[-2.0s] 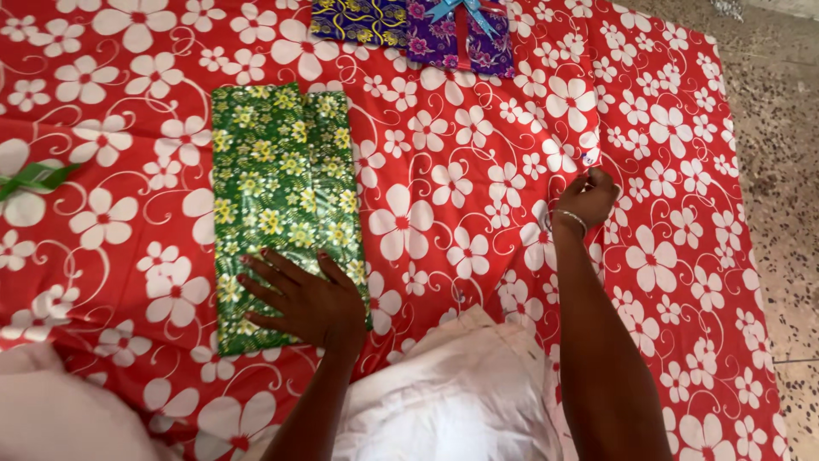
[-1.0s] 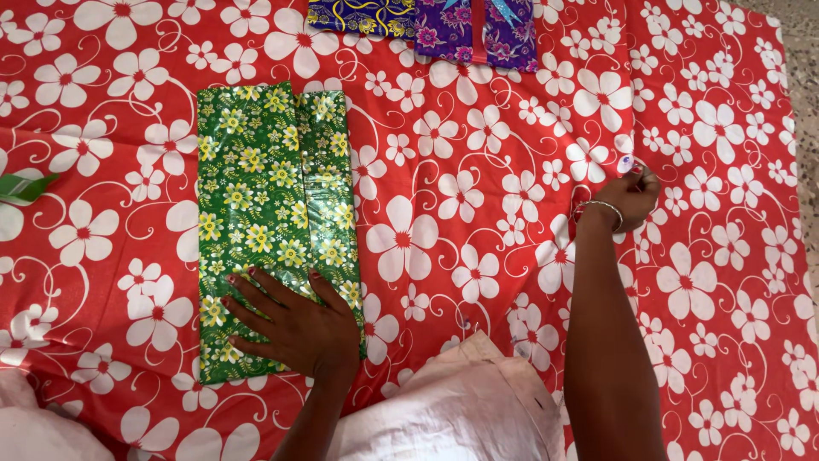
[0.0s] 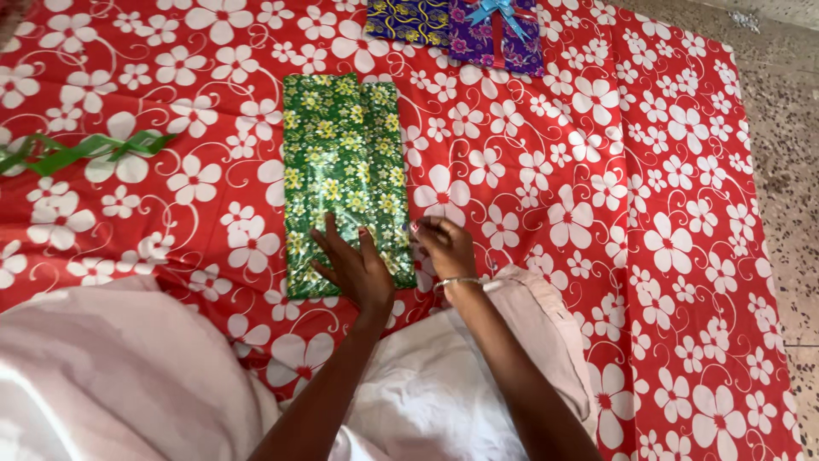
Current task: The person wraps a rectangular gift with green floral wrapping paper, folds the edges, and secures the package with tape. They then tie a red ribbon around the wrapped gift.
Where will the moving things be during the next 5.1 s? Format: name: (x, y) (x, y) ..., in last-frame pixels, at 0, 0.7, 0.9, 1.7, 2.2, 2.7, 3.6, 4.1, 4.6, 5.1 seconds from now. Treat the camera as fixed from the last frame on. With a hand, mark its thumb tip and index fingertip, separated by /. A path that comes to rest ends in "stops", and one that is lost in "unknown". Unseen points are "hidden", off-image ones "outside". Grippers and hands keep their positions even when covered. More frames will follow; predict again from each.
small piece of clear tape: (415, 228) (382, 248) (380, 249) (379, 248) hidden hidden hidden hidden hidden (367, 251)
left hand: (360, 231)/(329, 217) (365, 266)/(348, 223) (365, 265)/(348, 223) (363, 265)/(347, 223) (361, 264)/(348, 224) (363, 264)/(352, 225) (365, 272)/(360, 240) (373, 274)/(368, 246) (431, 272)/(433, 246) (473, 243)/(472, 209)
right hand: (415, 231)/(414, 226) (389, 245)/(411, 226) (387, 247)/(407, 223) (382, 247)/(405, 199) (387, 263)/(380, 250) (404, 270)/(384, 245) (479, 269)/(483, 262) (533, 285)/(530, 288) (533, 275)/(533, 266) (536, 263)/(529, 253)

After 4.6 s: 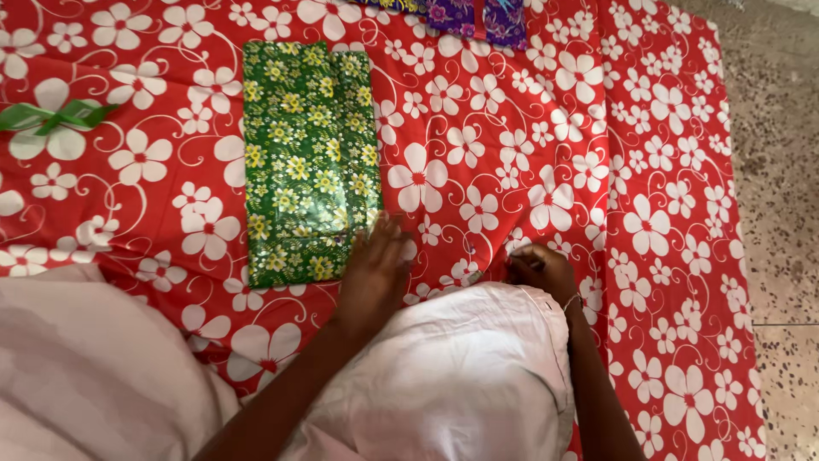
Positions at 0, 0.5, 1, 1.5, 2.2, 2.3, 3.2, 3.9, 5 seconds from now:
left hand: (406, 262)/(409, 234) (452, 230)/(452, 194) (451, 237)/(453, 199) (449, 237)/(452, 199) (462, 223)/(451, 190) stops
right hand: (513, 264)/(513, 254) (516, 252)/(509, 241) (476, 246)/(471, 233) (477, 249)/(469, 246) (481, 249)/(469, 237) (481, 249)/(471, 241) (477, 244)/(473, 235) (479, 240)/(477, 232) (476, 240)/(469, 235)

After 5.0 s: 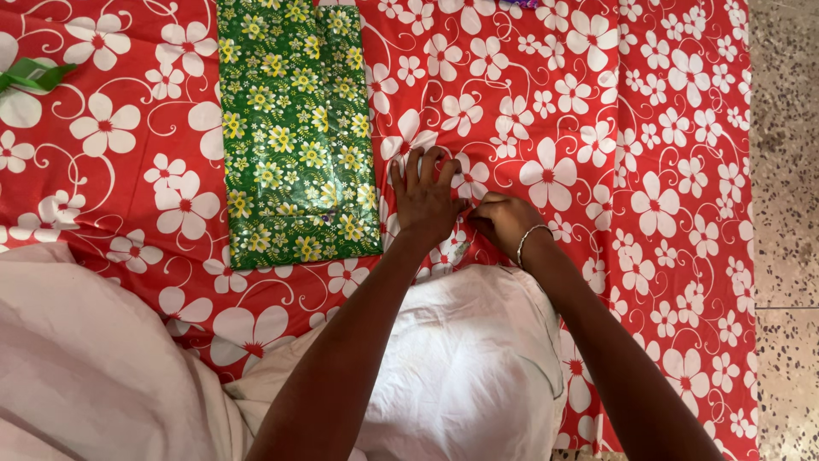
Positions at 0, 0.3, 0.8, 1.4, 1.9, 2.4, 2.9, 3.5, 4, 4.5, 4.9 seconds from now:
small piece of clear tape: (467, 215) (466, 209) (489, 220) (411, 264) (384, 276) (374, 268) (366, 265) (346, 222) (328, 213) stops
left hand: (464, 203)/(454, 166) (464, 202)/(455, 166) (465, 201)/(457, 167) (400, 256)/(398, 227) (370, 262)/(378, 245) (365, 250)/(368, 242) (363, 252)/(367, 242) (342, 267)/(336, 225) (331, 267)/(330, 222) (331, 272)/(330, 224) (328, 276)/(332, 226)
right hand: (476, 225)/(469, 218) (473, 227)/(470, 215) (492, 229)/(489, 219) (432, 229)/(427, 219) (399, 247)/(395, 239) (401, 240)/(394, 232) (384, 244)/(381, 234) (364, 210)/(364, 202) (343, 203)/(341, 199) stops

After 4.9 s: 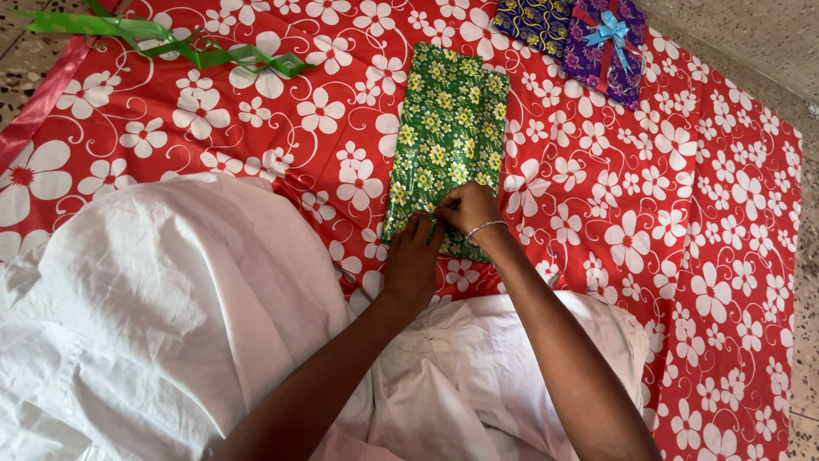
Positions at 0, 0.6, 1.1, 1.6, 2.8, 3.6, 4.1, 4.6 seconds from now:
green floral wrapped gift: (447, 151) (447, 151) (447, 151) (447, 151) (455, 154) (464, 150) (506, 191) (437, 183)
left hand: (424, 263)/(438, 223) (425, 260)/(439, 221) (426, 258)/(440, 219) (429, 259)/(437, 222) (396, 213)/(380, 203) (420, 210)/(415, 194) (387, 163)/(393, 164) (350, 126)/(346, 118)
right hand: (439, 212)/(441, 207) (447, 209)/(457, 191) (445, 201)/(448, 188) (444, 224)/(441, 216) (503, 224)/(499, 218) (510, 227)/(505, 218) (593, 220)/(569, 212) (487, 244)/(488, 236)

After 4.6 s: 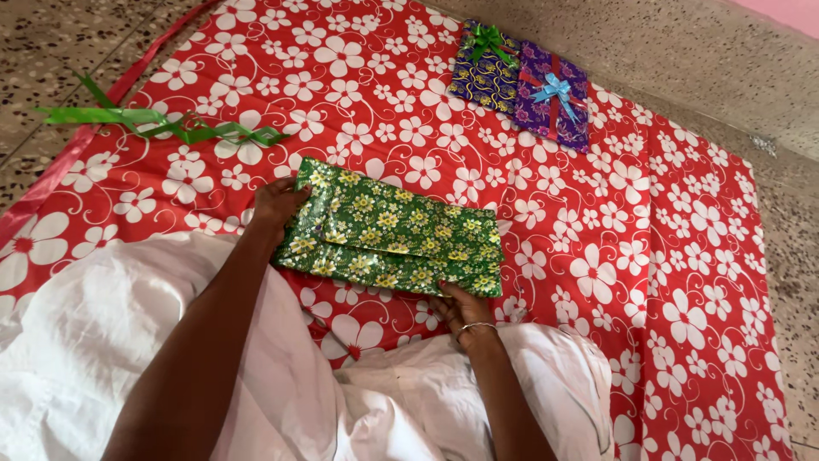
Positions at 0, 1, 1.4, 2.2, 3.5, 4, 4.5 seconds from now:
left hand: (309, 187)/(306, 181) (355, 203)/(342, 169) (365, 201)/(354, 168) (433, 230)/(432, 197) (431, 237)/(439, 206) (372, 208)/(361, 171) (385, 234)/(382, 196)
right hand: (445, 285)/(448, 276) (431, 265)/(437, 244) (445, 275)/(459, 286) (489, 212)/(491, 207) (434, 234)/(448, 206) (439, 244)/(450, 216) (441, 244)/(452, 217)

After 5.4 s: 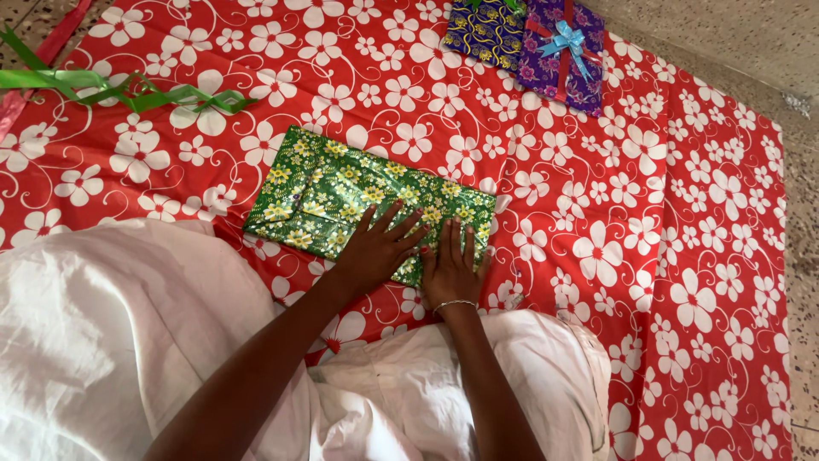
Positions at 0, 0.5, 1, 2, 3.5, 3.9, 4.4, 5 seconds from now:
left hand: (415, 254)/(426, 228) (416, 256)/(429, 231) (425, 276)/(436, 237) (432, 297)/(433, 245) (426, 272)/(435, 238) (425, 270)/(436, 232) (423, 270)/(434, 228) (420, 266)/(441, 240)
right hand: (426, 249)/(449, 222) (421, 279)/(438, 247) (420, 304)/(459, 266) (481, 276)/(456, 260) (471, 244)/(489, 231) (438, 263)/(443, 245) (440, 267)/(447, 243) (444, 268)/(499, 210)

